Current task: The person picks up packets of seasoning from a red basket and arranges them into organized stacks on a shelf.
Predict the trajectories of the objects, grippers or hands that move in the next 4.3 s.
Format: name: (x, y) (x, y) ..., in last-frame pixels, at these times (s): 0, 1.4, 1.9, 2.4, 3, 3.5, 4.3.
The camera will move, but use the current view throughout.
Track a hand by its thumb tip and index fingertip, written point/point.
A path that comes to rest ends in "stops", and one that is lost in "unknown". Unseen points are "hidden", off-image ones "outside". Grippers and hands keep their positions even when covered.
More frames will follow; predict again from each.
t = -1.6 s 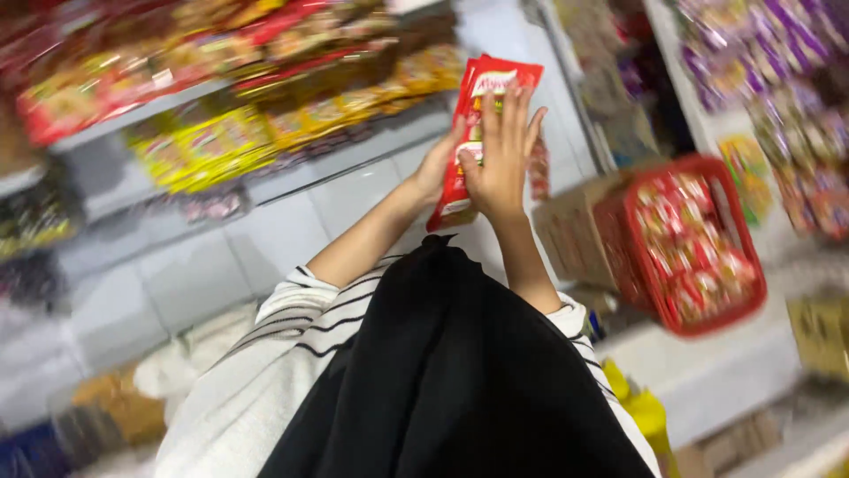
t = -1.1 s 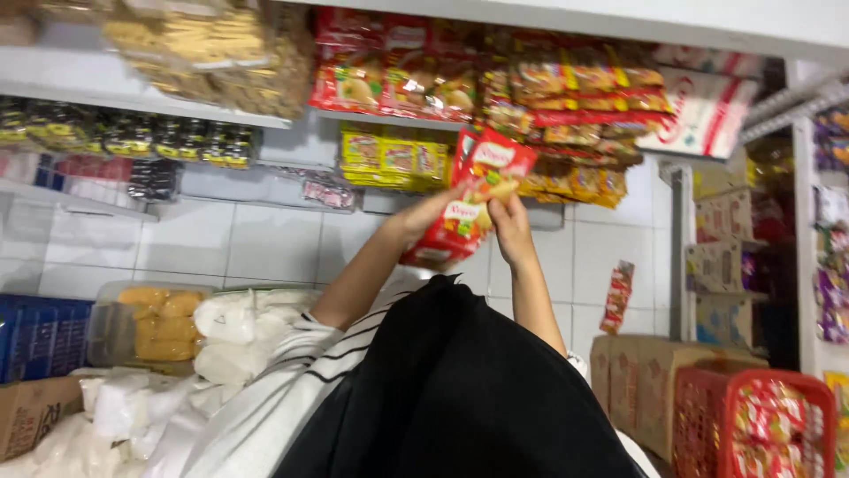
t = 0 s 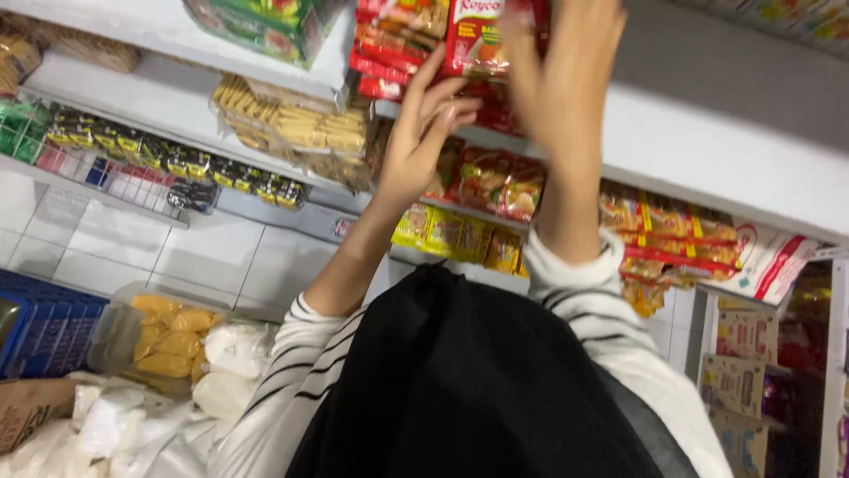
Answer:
left hand: (450, 110)/(435, 51) (508, 336)/(526, 308) (677, 470)/(707, 456) outside outside outside outside
right hand: (494, 71)/(523, 30) (554, 321)/(560, 309) outside outside outside outside outside

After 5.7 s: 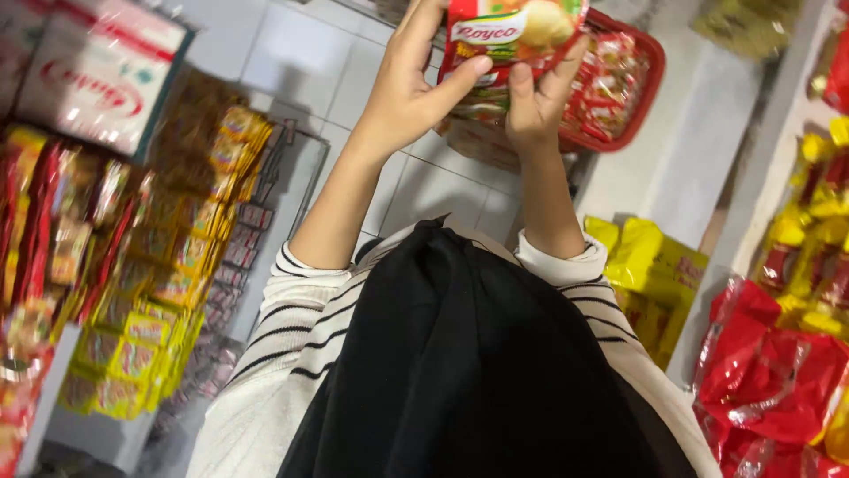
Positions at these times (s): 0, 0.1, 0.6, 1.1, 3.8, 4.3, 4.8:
red Royco chicken seasoning packet strip: (508, 46) (424, 69) (170, 306) outside hidden hidden hidden
left hand: (481, 62)/(470, 1) (408, 76)/(377, 30) (177, 337)/(149, 269) outside unknown
right hand: (517, 61)/(574, 13) (458, 64)/(496, 19) (140, 281)/(169, 204) outside outside (68, 462)/(34, 437) (297, 307)/(291, 280)

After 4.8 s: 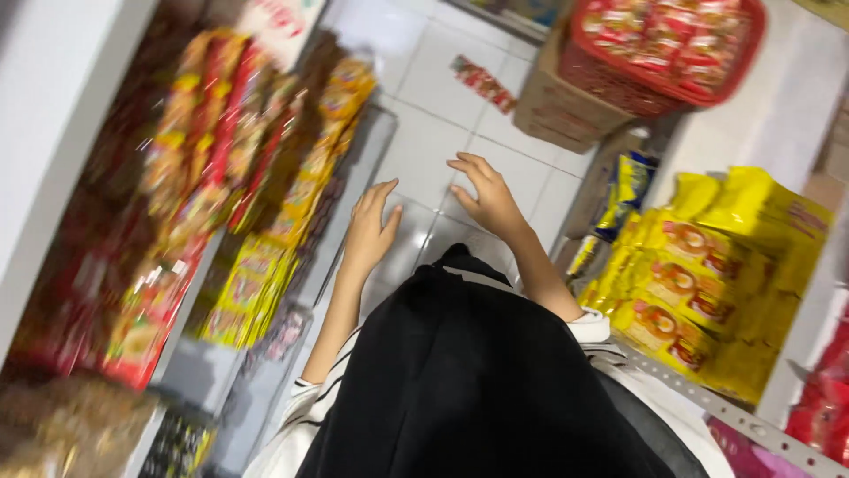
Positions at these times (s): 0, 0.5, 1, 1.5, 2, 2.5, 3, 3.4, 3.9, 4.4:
red Royco beef seasoning packet strip: hidden hidden hidden (725, 19) (727, 28) outside (692, 22) outside (318, 110) (137, 305)
left hand: (399, 209)/(395, 182) (598, 133)/(604, 114) (647, 84)/(652, 83) (699, 53)/(696, 68) (687, 25)/(692, 56) outside/(736, 12) (695, 14)/(702, 15) outside (266, 141)/(298, 72) (22, 435)/(2, 337)
right hand: (452, 190)/(450, 165) (611, 154)/(620, 133) (664, 115)/(673, 100) (714, 59)/(728, 40) (739, 41)/(741, 29) outside outside (581, 30)/outside (362, 167)/(342, 109) (209, 279)/(173, 247)

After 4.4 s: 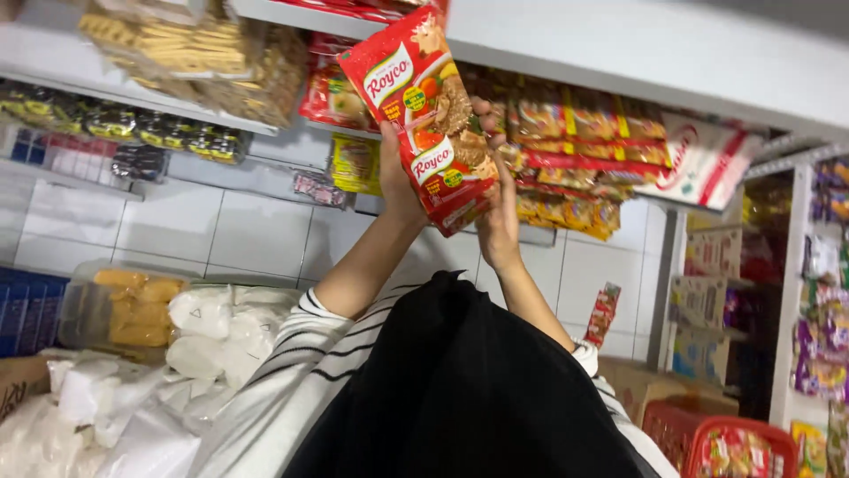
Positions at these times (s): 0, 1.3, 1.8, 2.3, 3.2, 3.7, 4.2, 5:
red Royco beef seasoning packet strip: (422, 126) outside outside hidden hidden hidden hidden hidden

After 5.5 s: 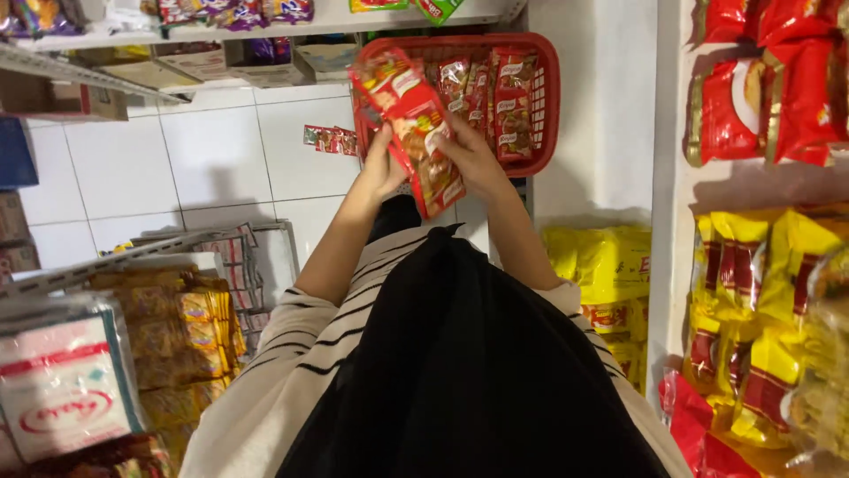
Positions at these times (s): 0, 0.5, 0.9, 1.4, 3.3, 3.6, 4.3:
red Royco beef seasoning packet strip: (411, 130) (391, 251) (264, 370) outside hidden hidden hidden
left hand: (396, 129)/(426, 110) (373, 251)/(400, 217) (191, 416)/(226, 363) outside unknown
right hand: (439, 137)/(435, 111) (382, 287)/(395, 234) (376, 395)/(352, 363) outside unknown

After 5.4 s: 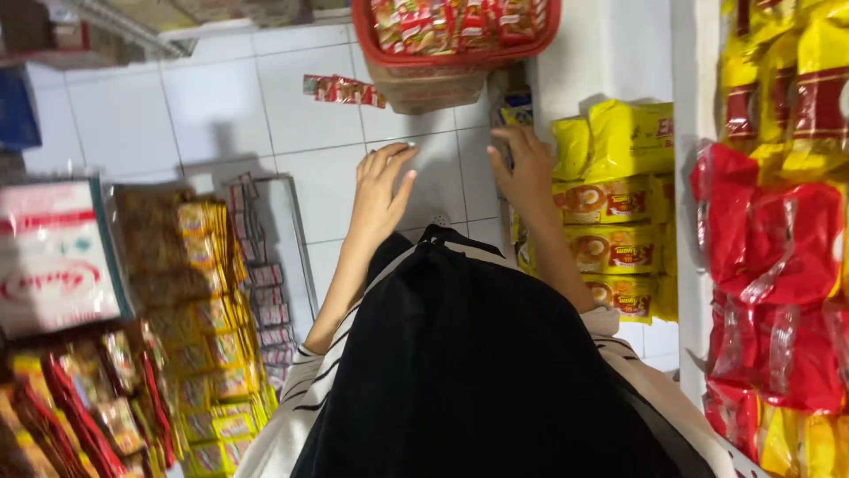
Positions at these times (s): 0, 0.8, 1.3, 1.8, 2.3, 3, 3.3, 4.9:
red Royco beef seasoning packet strip: (519, 16) (519, 16) outside outside outside (276, 173) (129, 369) hidden
left hand: (411, 174)/(413, 152) (482, 26)/(483, 33) outside outside outside (231, 206)/(275, 161) (86, 446)/(110, 365) outside
right hand: (487, 149)/(493, 131) outside outside/(482, 1) outside (393, 28)/outside (274, 266)/(240, 225) (243, 329)/(225, 302) unknown

